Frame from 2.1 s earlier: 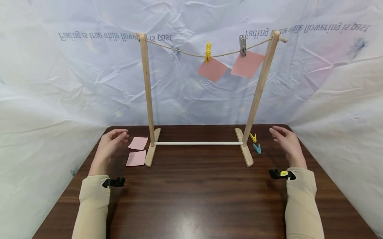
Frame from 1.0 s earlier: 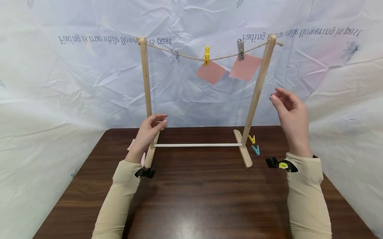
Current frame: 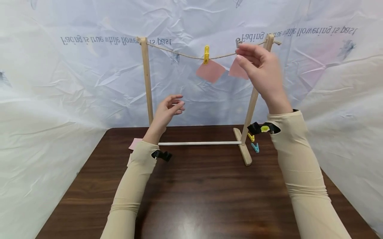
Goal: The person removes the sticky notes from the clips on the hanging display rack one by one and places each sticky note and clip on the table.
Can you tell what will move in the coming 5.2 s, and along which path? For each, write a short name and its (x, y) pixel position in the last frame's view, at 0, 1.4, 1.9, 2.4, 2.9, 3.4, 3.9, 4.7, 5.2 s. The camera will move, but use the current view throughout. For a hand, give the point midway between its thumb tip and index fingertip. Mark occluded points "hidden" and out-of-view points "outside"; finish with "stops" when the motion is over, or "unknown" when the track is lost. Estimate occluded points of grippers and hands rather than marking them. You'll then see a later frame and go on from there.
pink sticky note: (211, 71) (211, 71) (209, 76) (209, 78) (209, 78) (209, 79) (210, 83) (201, 94) (180, 105)
large yellow clothespin: (206, 54) (206, 55) (207, 56) (207, 58) (207, 58) (210, 52) (215, 46) (238, 62) (266, 72)
left hand: (184, 98) (200, 76) (205, 80) (205, 83) (204, 83) (205, 86) (205, 90) (195, 97) (172, 104)
right hand: (239, 49) (207, 46) (207, 47) (207, 50) (209, 50) (214, 43) (220, 38) (242, 51) (268, 63)

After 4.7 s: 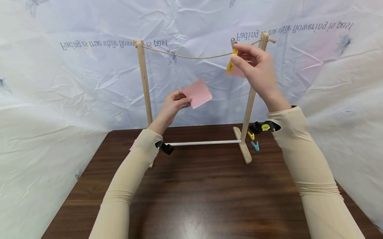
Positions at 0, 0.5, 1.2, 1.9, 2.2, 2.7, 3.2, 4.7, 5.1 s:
pink sticky note: (197, 94) (177, 105) (138, 121) (128, 151) (125, 157) (129, 163) (132, 170) (136, 175) (135, 176)
large yellow clothespin: (232, 61) (260, 71) (295, 100) (277, 132) (276, 141) (269, 148) (266, 158) (263, 160) (263, 160)
left hand: (192, 97) (170, 105) (129, 123) (119, 154) (117, 159) (120, 164) (124, 170) (129, 175) (128, 175)
right hand: (235, 50) (262, 61) (298, 93) (281, 126) (279, 135) (272, 142) (267, 153) (263, 157) (264, 156)

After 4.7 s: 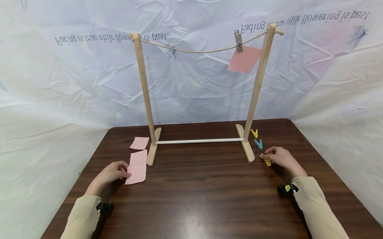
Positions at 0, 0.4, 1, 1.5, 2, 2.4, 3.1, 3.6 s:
left hand: (128, 174) (128, 174) (127, 172) (123, 163) (126, 148) (133, 135) (154, 109) (179, 92)
right hand: (267, 156) (268, 156) (268, 155) (272, 152) (277, 139) (287, 116) (315, 60) (302, 29)

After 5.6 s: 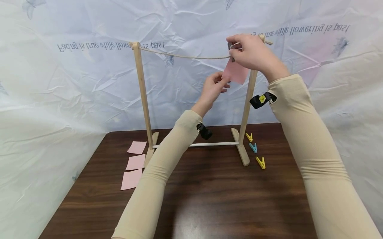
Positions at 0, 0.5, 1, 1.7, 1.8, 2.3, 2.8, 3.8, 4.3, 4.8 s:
pink sticky note: (236, 72) (234, 74) (234, 73) (237, 73) (237, 73) (228, 75) (205, 82) (137, 130) (131, 165) (132, 194)
gray clothespin: (231, 52) (232, 54) (231, 55) (235, 44) (236, 44) (242, 46) (266, 68) (287, 128) (281, 151) (274, 166)
left hand: (232, 76) (230, 77) (230, 77) (231, 79) (231, 79) (220, 80) (197, 85) (126, 123) (123, 157) (127, 184)
right hand: (232, 40) (232, 43) (232, 44) (238, 33) (239, 33) (244, 38) (270, 60) (290, 122) (285, 145) (276, 161)

